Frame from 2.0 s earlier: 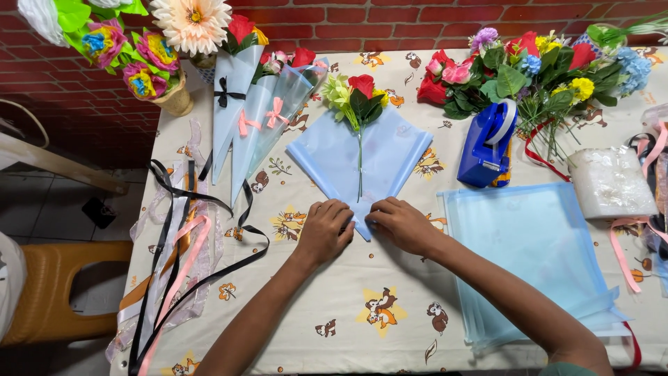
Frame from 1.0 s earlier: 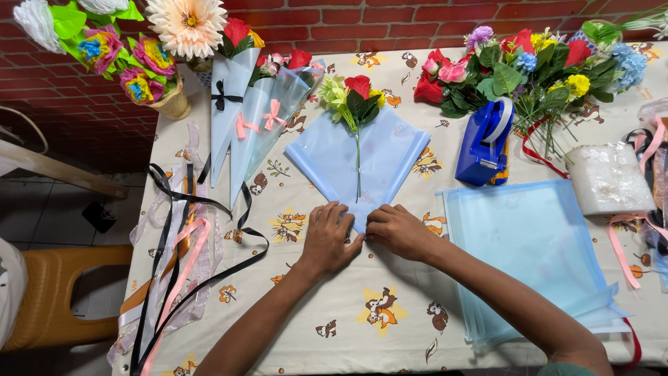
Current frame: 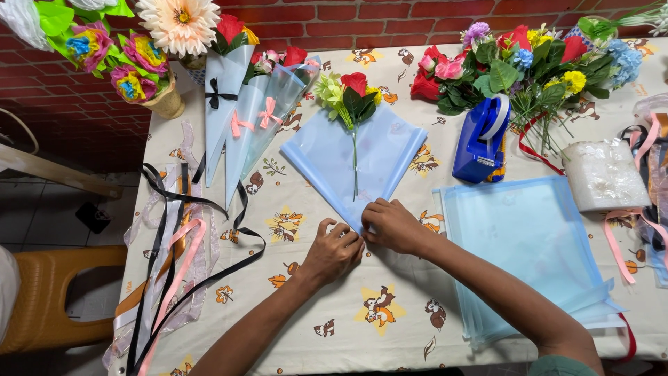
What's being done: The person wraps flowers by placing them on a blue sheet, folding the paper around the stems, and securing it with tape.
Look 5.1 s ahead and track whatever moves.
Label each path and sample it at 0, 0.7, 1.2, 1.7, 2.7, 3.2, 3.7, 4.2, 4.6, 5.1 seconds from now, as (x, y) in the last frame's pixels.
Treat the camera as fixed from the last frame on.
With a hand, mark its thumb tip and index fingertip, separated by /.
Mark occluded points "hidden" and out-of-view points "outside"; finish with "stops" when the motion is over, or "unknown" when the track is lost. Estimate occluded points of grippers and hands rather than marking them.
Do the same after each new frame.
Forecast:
light blue wrapping sheet: (354, 159) (354, 158) (354, 157) (355, 158) (341, 158) (338, 158) stops
right hand: (366, 233)/(368, 229) (364, 233)/(367, 223) (365, 233)/(367, 223) (377, 209)/(375, 205) (375, 209)/(373, 185) (365, 206)/(358, 197) (362, 216)/(359, 217) (359, 214)/(360, 215) (356, 216)/(357, 215) (351, 212)/(341, 178)

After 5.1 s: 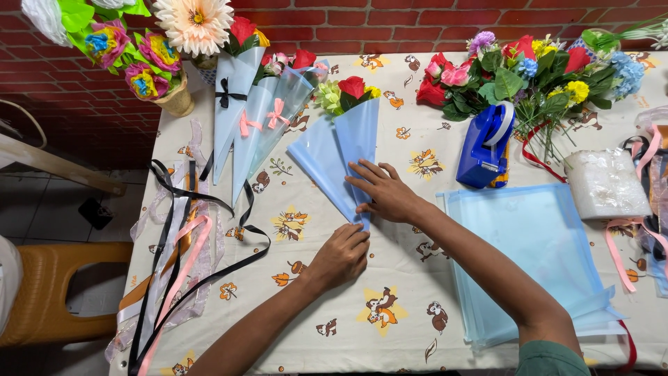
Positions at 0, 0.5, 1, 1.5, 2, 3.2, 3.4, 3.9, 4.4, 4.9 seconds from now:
left hand: (366, 251)/(368, 243) (366, 254)/(367, 245) (367, 252)/(368, 244) (366, 241)/(372, 233) (369, 238)/(374, 235) (352, 141)/(356, 146) (352, 130)/(356, 131) (343, 131)/(343, 128) (300, 150)/(294, 164) (320, 159)/(301, 158)
right hand: (356, 213)/(347, 179) (331, 185)/(323, 165) (382, 192)/(383, 180) (376, 247)/(378, 240) (386, 263)/(373, 248) (383, 262)/(372, 246) (385, 264)/(373, 248) stops

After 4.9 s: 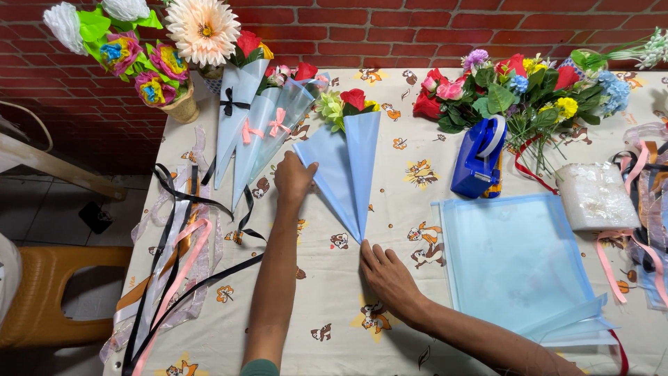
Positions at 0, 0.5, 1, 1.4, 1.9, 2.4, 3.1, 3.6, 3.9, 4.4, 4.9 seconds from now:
light blue wrapping sheet: (344, 169) (350, 167) (348, 167) (350, 166) (360, 165) (369, 168) (366, 168) (364, 165) (363, 164) (354, 160) (353, 159)
left hand: (316, 165)/(297, 163) (340, 171)/(323, 149) (327, 176)/(332, 164) (332, 185)/(338, 179) (358, 174)/(365, 174) (371, 177)/(356, 138) (368, 173)/(346, 154) (365, 169)/(346, 152) (361, 168)/(346, 149) (360, 164)/(340, 148) (361, 164)/(339, 147)
right hand: (380, 268)/(365, 250) (378, 272)/(364, 249) (378, 270)/(364, 249) (379, 270)/(363, 249) (377, 298)/(364, 250) (378, 266)/(363, 250) (358, 244)/(364, 249) (360, 243)/(363, 247) (362, 244)/(364, 249) (368, 239)/(370, 246) (365, 240)/(371, 236)

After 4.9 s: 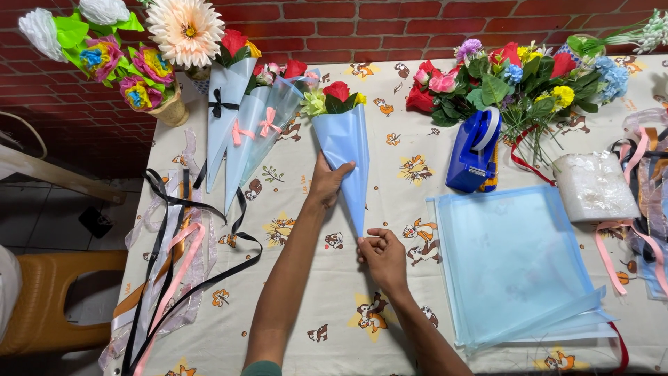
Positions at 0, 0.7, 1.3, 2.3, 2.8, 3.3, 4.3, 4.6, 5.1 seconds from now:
light blue wrapping sheet: (347, 157) (343, 169) (347, 173) (345, 172) (338, 173) (339, 171) (341, 161) stops
red rose bunch with green and yellow flowers: (333, 100) (334, 109) (331, 112) (332, 108) (329, 110) (331, 107) (334, 91) stops
left hand: (354, 162)/(332, 145) (359, 169)/(315, 136) (347, 154)/(346, 128) (352, 147)/(359, 119) (348, 144)/(339, 128) (347, 137)/(337, 123) (354, 130)/(335, 107) (359, 127)/(338, 116) (362, 125)/(341, 114)
right hand: (360, 239)/(367, 235) (355, 250)/(357, 248) (351, 255)/(354, 252) (349, 257)/(351, 253) stops

